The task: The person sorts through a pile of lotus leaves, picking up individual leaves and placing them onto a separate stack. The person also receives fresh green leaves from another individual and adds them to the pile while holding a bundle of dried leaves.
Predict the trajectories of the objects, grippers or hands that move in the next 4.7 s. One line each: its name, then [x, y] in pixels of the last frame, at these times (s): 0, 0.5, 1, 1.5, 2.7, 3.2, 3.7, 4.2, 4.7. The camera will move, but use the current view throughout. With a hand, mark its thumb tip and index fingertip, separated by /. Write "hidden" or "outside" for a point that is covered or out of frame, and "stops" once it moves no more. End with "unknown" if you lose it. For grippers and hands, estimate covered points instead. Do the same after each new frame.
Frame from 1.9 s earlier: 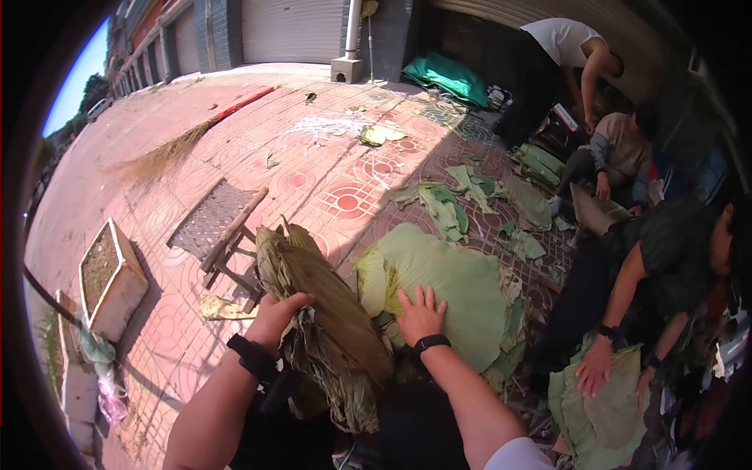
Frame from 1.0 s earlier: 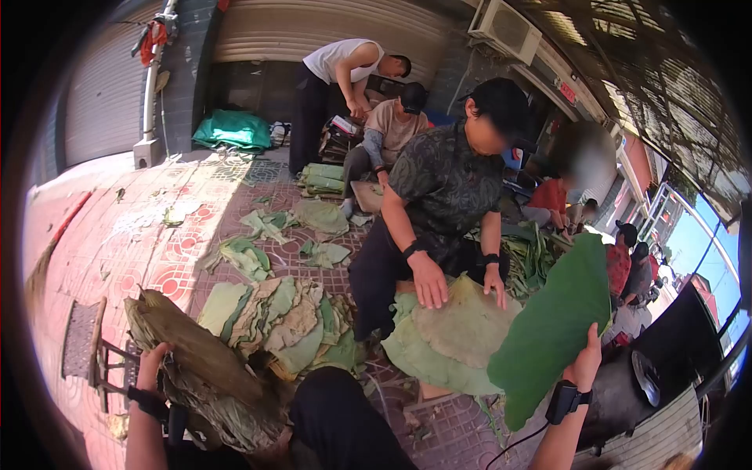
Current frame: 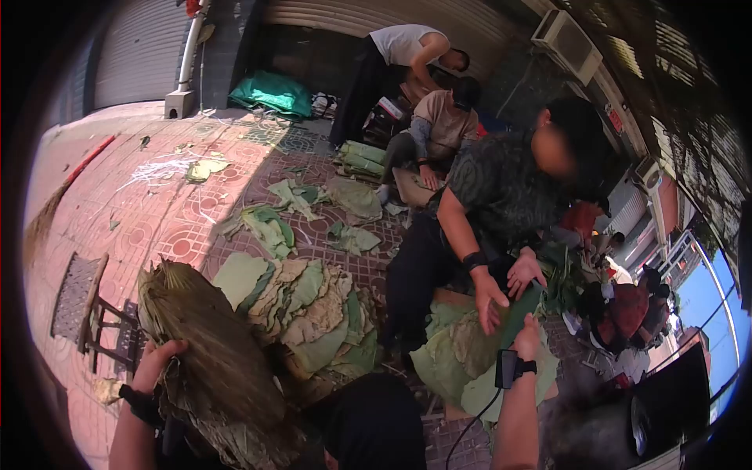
bundle of dried lotus leaves: [217, 358] [215, 355] [194, 359] [199, 376] [216, 369] [226, 373] [207, 374] [181, 381] [138, 379]
fresh green lotus leaf: [515, 347] [482, 356] [482, 356] [482, 356] hidden hidden hidden hidden hidden
folded gray-green lotus leaf: hidden hidden hidden [208, 338] [460, 335] [547, 356] [516, 330] hidden hidden
left hand: [180, 344]/[184, 331] [188, 342]/[188, 337] [194, 338]/[196, 319] [190, 344]/[194, 332] [181, 341]/[185, 333] [179, 339]/[183, 333] [184, 347]/[186, 340] [156, 356]/[161, 349] [117, 363]/[119, 359]
right hand: [530, 316]/[530, 314] [389, 280]/[404, 244] [201, 341]/[200, 295] [209, 338]/[205, 321] [516, 330]/[510, 315] [587, 353]/[588, 343] [543, 319]/[542, 314] [349, 273]/[354, 241] [228, 330]/[225, 313]

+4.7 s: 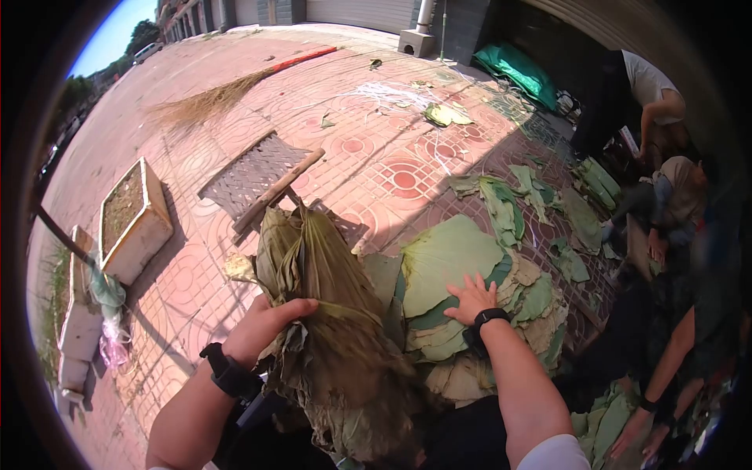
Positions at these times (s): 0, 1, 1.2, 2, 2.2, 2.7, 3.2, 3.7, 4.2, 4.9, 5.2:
bundle of dried lotus leaves: [333, 333] [410, 347] [408, 337] [396, 363] [414, 368] [451, 379] [446, 374] [436, 369] [441, 370] [430, 375] [418, 369]
fresh green lotus leaf: [447, 261] [529, 331] [525, 316] [619, 352] [654, 426] hidden outside outside outside stops
torn dried lotus leaf: hidden hidden hidden hidden hidden hidden hidden hidden hidden [510, 351] [546, 368]
left hand: [311, 305]/[310, 292] [399, 309]/[394, 298] [401, 307]/[396, 297] [396, 324]/[392, 307] [407, 325]/[404, 309] [453, 336]/[446, 321] [433, 325]/[432, 316] [436, 334]/[433, 319] [448, 346]/[449, 328] [434, 354]/[439, 328] [405, 340]/[410, 315]
right hand: [448, 306]/[452, 285] [520, 336]/[535, 305] [470, 306]/[492, 276] [668, 362]/[661, 350] unknown

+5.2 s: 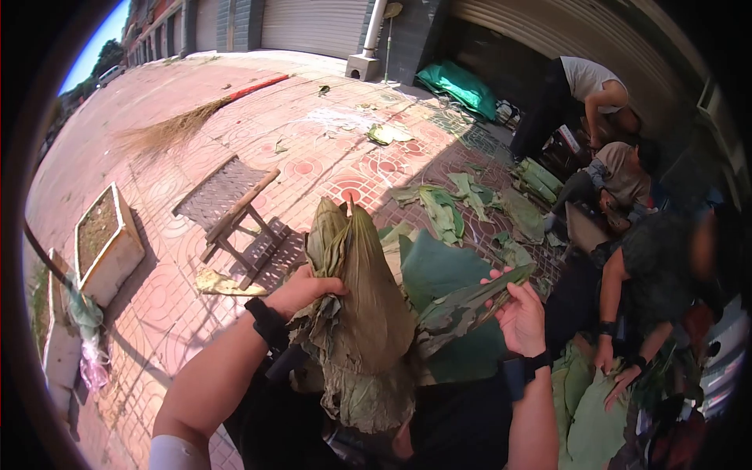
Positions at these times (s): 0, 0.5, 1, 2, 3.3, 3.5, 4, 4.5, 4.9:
bundle of dried lotus leaves: [358, 315] [338, 311] [363, 314] [387, 332] [387, 327] [385, 327] [369, 315] [342, 298] [338, 290]
torn dried lotus leaf: [468, 308] [506, 351] hidden hidden hidden hidden hidden hidden hidden
folded green-brown lotus leaf: hidden hidden hidden [448, 301] [631, 442] [628, 436] [607, 410] [603, 423] [603, 423]
left hand: [344, 288]/[348, 274] [318, 275]/[318, 267] [352, 307]/[359, 278] [399, 297]/[404, 286] [357, 275]/[359, 267] [357, 277]/[358, 266] [340, 268]/[340, 264] [329, 271]/[324, 255] [336, 272]/[330, 255]
right hand: [514, 282]/[507, 269] [547, 337]/[538, 312] [435, 336]/[452, 298] [468, 289]/[450, 280] [643, 468]/[646, 455] [642, 457]/[642, 445] [642, 417]/[636, 409] [531, 318]/[552, 300] [404, 295]/[430, 272]

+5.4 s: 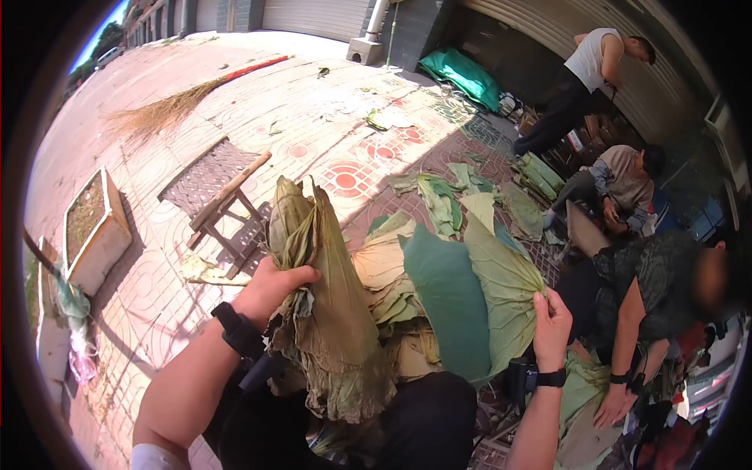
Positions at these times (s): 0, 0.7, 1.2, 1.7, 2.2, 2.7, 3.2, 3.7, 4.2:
bundle of dried lotus leaves: [327, 303] [343, 323] [350, 328] [348, 326] [349, 323] [364, 333] [344, 320] [354, 328] [364, 325]
fresh green lotus leaf: [499, 294] outside outside [584, 456] [572, 451] [592, 438] stops
folded green-brown lotus leaf: hidden hidden hidden hidden hidden [401, 308] [401, 308] [407, 318] [440, 320]
left hand: [315, 275]/[317, 259] [322, 277]/[325, 269] [332, 279]/[336, 270] [326, 279]/[331, 265] [341, 287]/[342, 270] [384, 304]/[387, 289] [358, 288]/[360, 277] [366, 290]/[372, 279] [369, 283]/[370, 275]

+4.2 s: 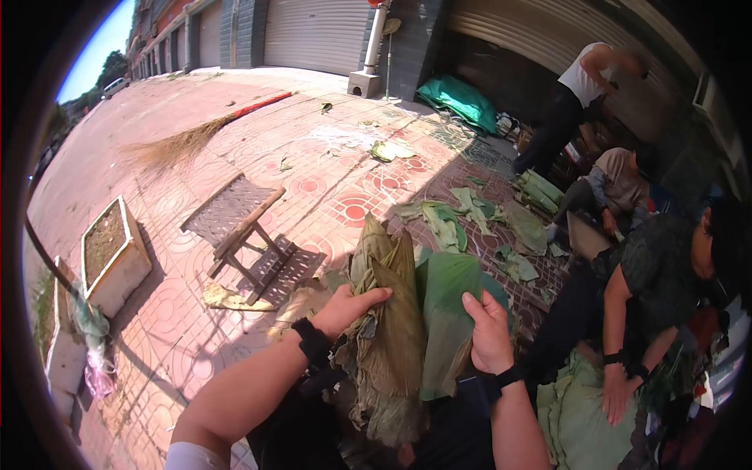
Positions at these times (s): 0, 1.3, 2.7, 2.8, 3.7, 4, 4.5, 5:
bundle of dried lotus leaves: [385, 329] [381, 337] [335, 313] [324, 309] [327, 307] [336, 309] [377, 309] [372, 308]
folded green-brown lotus leaf: [449, 320] [612, 424] hidden hidden hidden hidden hidden hidden
narrow folded lotus leaf: hidden hidden [425, 349] [411, 379] hidden hidden hidden hidden
fresh green lotus leaf: [496, 296] [496, 296] [496, 296] [496, 296] [470, 297] [519, 297] [611, 401] [608, 422]
left hand: [388, 292]/[388, 289] [360, 279]/[364, 278] [325, 286]/[325, 272] [314, 282]/[316, 274] [308, 279]/[303, 268] [318, 281]/[316, 270] [350, 281]/[351, 270] [343, 277]/[344, 266]
right hand: [466, 298]/[459, 288] [629, 419]/[637, 407] [430, 345]/[418, 337] [417, 386]/[408, 380] [449, 318]/[450, 297] [566, 308]/[567, 286] [634, 449]/[649, 431] [642, 449]/[656, 430]

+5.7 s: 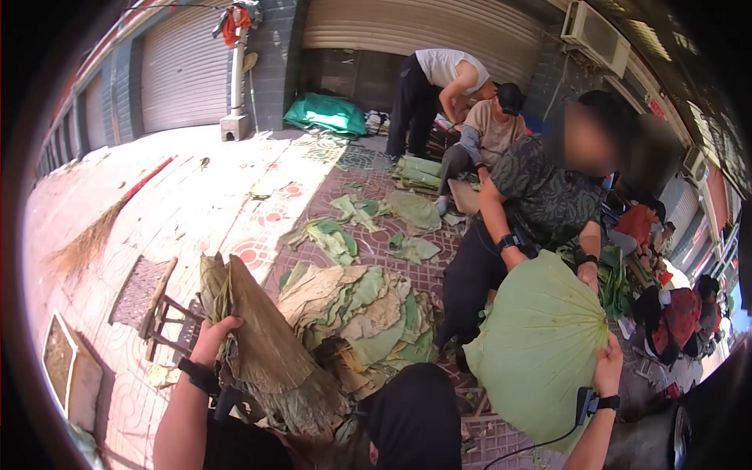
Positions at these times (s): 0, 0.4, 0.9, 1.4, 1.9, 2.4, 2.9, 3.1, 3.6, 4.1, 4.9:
bundle of dried lotus leaves: [264, 347] [258, 346] [274, 348] [265, 347] [271, 345] [278, 349] [263, 348] [267, 350] [276, 356] [250, 348] [199, 343]
fresh green lotus leaf: [541, 347] [535, 330] [527, 354] [527, 354] [527, 354] [527, 354] [527, 354] [527, 354] [527, 354] [527, 354] hidden
folded gray-green lotus leaf: hidden hidden hidden hidden [292, 311] [318, 334] [452, 329] [526, 364] [586, 341] [571, 332] hidden
left hand: [238, 321]/[239, 315] [237, 322]/[242, 313] [275, 328]/[284, 318] [272, 322]/[282, 316] [271, 318]/[282, 316] [284, 328]/[285, 318] [238, 324]/[238, 310] [240, 323]/[239, 311] [239, 321]/[242, 312] [218, 321]/[220, 313] [185, 336]/[183, 325]
right hand: [600, 351]/[602, 329] [599, 331]/[609, 312] [282, 298]/[299, 293] [275, 306]/[293, 295] [288, 309]/[294, 310] [312, 305]/[309, 299] [502, 315]/[498, 299] [572, 347]/[571, 332] [618, 334]/[623, 314] [599, 320]/[593, 316] [319, 333]/[286, 312]

